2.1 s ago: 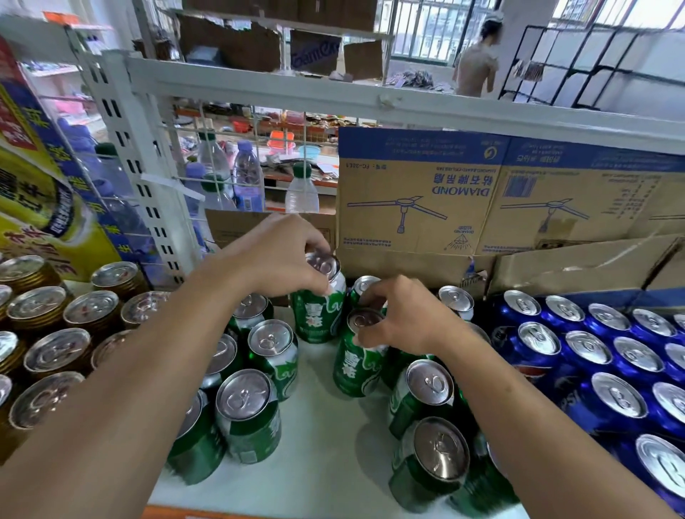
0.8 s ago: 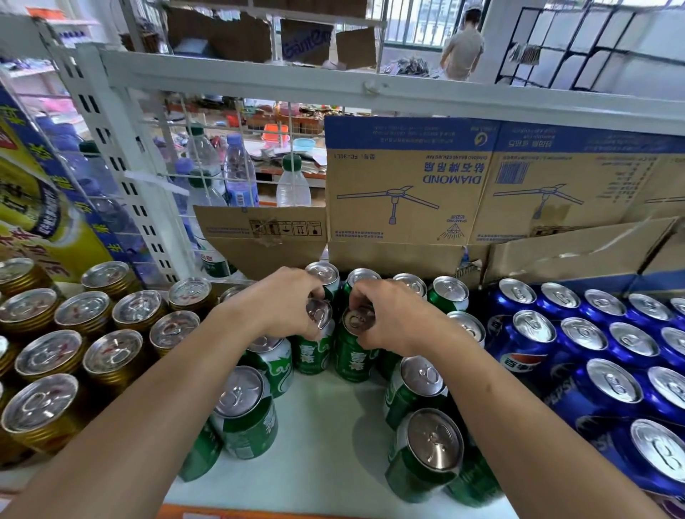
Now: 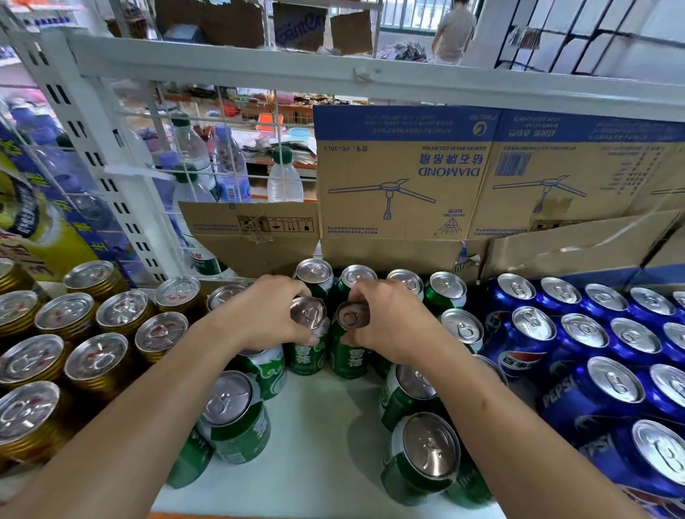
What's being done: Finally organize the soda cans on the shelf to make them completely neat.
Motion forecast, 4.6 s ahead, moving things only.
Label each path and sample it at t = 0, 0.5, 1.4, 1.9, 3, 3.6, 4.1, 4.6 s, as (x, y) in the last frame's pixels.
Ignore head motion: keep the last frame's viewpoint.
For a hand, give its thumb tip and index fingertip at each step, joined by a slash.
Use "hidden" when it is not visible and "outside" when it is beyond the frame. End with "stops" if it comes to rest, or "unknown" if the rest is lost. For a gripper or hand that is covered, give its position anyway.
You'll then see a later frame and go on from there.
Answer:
green Sprite can: (306, 339) (307, 338) (306, 326) (306, 320) stops
green Sprite can: (350, 341) (351, 340) (353, 326) (354, 319) stops
green Sprite can: (263, 368) (263, 368) (239, 357) (223, 354) (329, 412) (345, 415) (343, 413) outside
green Sprite can: (234, 417) (234, 417) (234, 417) (236, 420) (296, 384) (299, 387) (297, 385) (289, 396)
left hand: (322, 339)/(314, 300) (330, 321)/(315, 271) (225, 343)/(233, 330) (237, 448)/(228, 387) (316, 387)/(303, 341) (325, 387)/(297, 348) (313, 378)/(312, 324) (272, 366)/(266, 301)
right hand: (339, 334)/(349, 296) (335, 319)/(347, 276) (229, 358)/(243, 332) (234, 343)/(246, 311) (340, 382)/(343, 332) (335, 392)/(347, 347) (336, 387)/(346, 347) (284, 331)/(302, 317)

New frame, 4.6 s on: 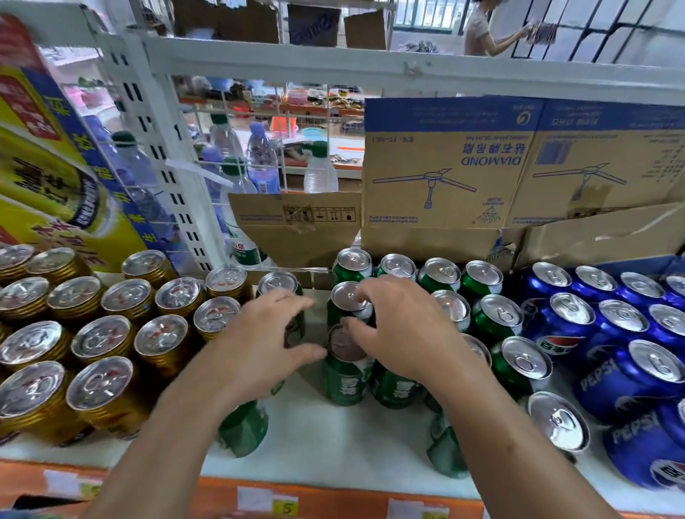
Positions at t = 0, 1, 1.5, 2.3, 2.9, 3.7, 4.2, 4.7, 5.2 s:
green Sprite can: (280, 294) (309, 257) (403, 359) (408, 441) (409, 438) (405, 435) (416, 413) stops
green Sprite can: (252, 331) (240, 322) (302, 355) (345, 450) (352, 440) (352, 435) (328, 423) stops
green Sprite can: (242, 422) (242, 422) (242, 422) (242, 422) (242, 422) (242, 422) (220, 424) (219, 384) (228, 370)
left hand: (331, 343)/(320, 284) (268, 302)/(250, 277) (342, 315)/(301, 286) (384, 409)/(322, 406) (378, 438)/(348, 391) (366, 439)/(339, 366) (221, 410)/(228, 346) (188, 358)/(190, 310) (213, 336)/(226, 293)
right hand: (342, 311)/(355, 299) (297, 213)/(313, 196) (402, 312)/(414, 295) (419, 430)/(419, 434) (396, 432)/(407, 397) (387, 423)/(396, 375) (248, 395)/(258, 357) (228, 378)/(202, 347) (212, 362)/(238, 320)

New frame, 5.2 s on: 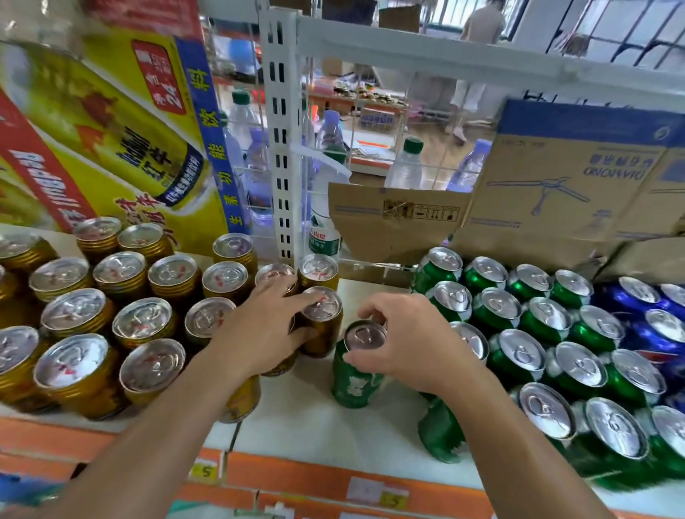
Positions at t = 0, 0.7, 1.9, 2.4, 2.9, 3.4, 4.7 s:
green Sprite can: (359, 363) (390, 274) (396, 268) stops
gold Red Bull can: (320, 321) (320, 321) (317, 322) (325, 325) (328, 335) (328, 344) (325, 358)
left hand: (313, 326)/(322, 284) (318, 322)/(325, 282) (293, 338)/(276, 291) (300, 345)/(274, 307) (299, 344)/(273, 305) (297, 342)/(274, 306) (288, 283)/(294, 255)
right hand: (341, 353)/(355, 313) (387, 258)/(394, 233) (314, 325)/(326, 286) (307, 327)/(332, 298) (309, 336)/(335, 305) (308, 343)/(336, 310) (300, 273)/(326, 246)

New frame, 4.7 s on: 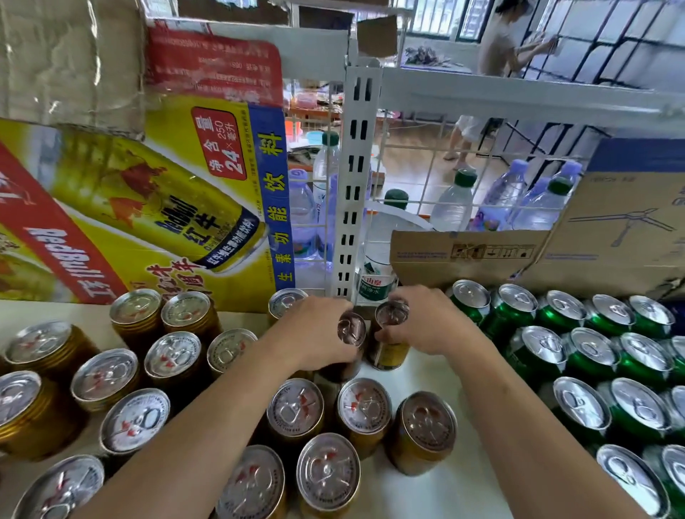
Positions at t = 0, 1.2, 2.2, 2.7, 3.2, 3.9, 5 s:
gold Red Bull can: (390, 335) (383, 325) (387, 320) stops
gold Red Bull can: (421, 432) (421, 432) (415, 393) (393, 376) (385, 368) (389, 355) (389, 355)
gold Red Bull can: (363, 416) (363, 416) (363, 416) (355, 398) (354, 403) (355, 410) (379, 439)
left hand: (360, 346)/(356, 310) (368, 344)/(355, 303) (390, 360)/(375, 314) (379, 414)/(361, 345) (382, 414)/(361, 349) (365, 501)/(339, 429) outside/(340, 431)
right hand: (370, 332)/(385, 294) (373, 321)/(374, 290) (405, 390)/(430, 380) (381, 379)/(388, 330) (372, 367)/(383, 325) (339, 427)/(340, 377) (355, 432)/(384, 400)

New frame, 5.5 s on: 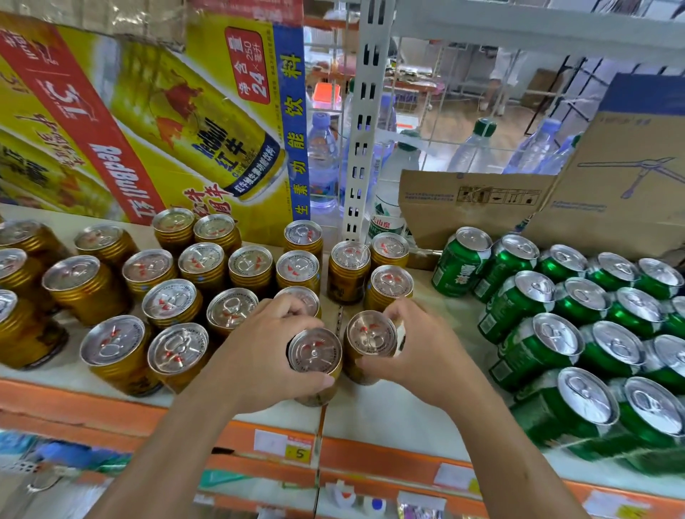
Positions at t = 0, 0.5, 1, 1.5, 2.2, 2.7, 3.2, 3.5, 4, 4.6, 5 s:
gold Red Bull can: (389, 289) (389, 289) (389, 289) (388, 287) (369, 290) stops
gold Red Bull can: (349, 272) (349, 272) (349, 272) (349, 272) (349, 272) (340, 267) stops
gold Red Bull can: (368, 347) (386, 341) (385, 340) (385, 341) (387, 346) stops
gold Red Bull can: (315, 366) (318, 364) (330, 359) stops
left hand: (335, 382)/(331, 323) (345, 379)/(330, 341) (367, 341)/(361, 299) (397, 352)/(379, 310) (326, 300)/(318, 257) (324, 311)/(318, 267) (317, 307)/(317, 269) stops
right hand: (355, 359)/(380, 325) (371, 346)/(398, 315) (385, 294)/(408, 292) (393, 281)/(396, 288) (359, 260)/(368, 242) (319, 254)/(346, 232) (314, 255)/(344, 244) (319, 252)/(336, 229) (318, 250)/(345, 231) (337, 256)/(345, 249) (335, 251)/(336, 246)

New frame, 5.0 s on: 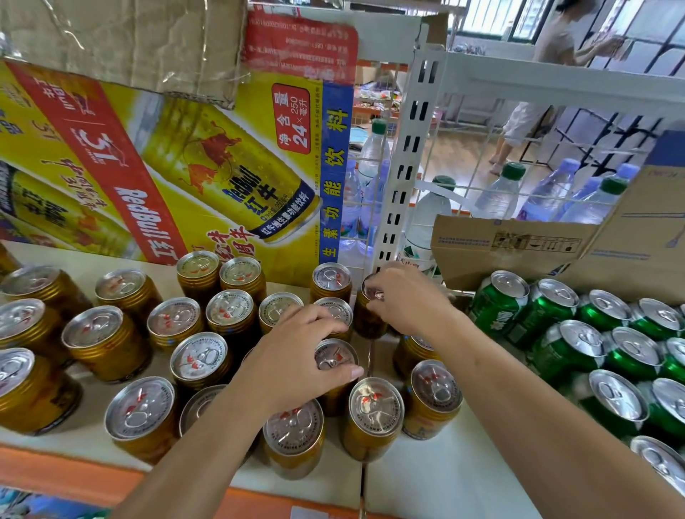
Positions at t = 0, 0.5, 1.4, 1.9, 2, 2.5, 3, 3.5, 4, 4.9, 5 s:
gold Red Bull can: (415, 352) (415, 352) hidden hidden hidden hidden (427, 338) (431, 343) (431, 343) hidden hidden
gold Red Bull can: (371, 308) (377, 294) stops
gold Red Bull can: (431, 399) (431, 399) (431, 399) (431, 399) (431, 399) (431, 399) (431, 399) (425, 398) (427, 398) (414, 421) (414, 421)
gold Red Bull can: (374, 418) (374, 418) (366, 370) (369, 349) (372, 344) (376, 330) stops
gold Red Bull can: (335, 373) (335, 373) (317, 364) (319, 368) (321, 368) (342, 376) (368, 388) (376, 391) (379, 393) (368, 390) (368, 390)
left hand: (365, 368)/(354, 321) (349, 366)/(348, 327) (327, 380)/(329, 321) (336, 382)/(328, 324) (338, 382)/(333, 322) (360, 387)/(357, 337) (378, 399)/(386, 345) (392, 405)/(379, 342) (397, 405)/(379, 336) (309, 340)/(304, 299) (292, 333)/(292, 291)
right hand: (368, 298)/(368, 291) (366, 326)/(372, 309) (359, 369)/(363, 342) (354, 345)/(370, 304) (357, 341)/(374, 303) (380, 310)/(394, 296) (413, 339)/(417, 323) (410, 398)/(436, 314) (408, 396)/(433, 318) (389, 374)/(379, 309) (371, 356)/(361, 301)

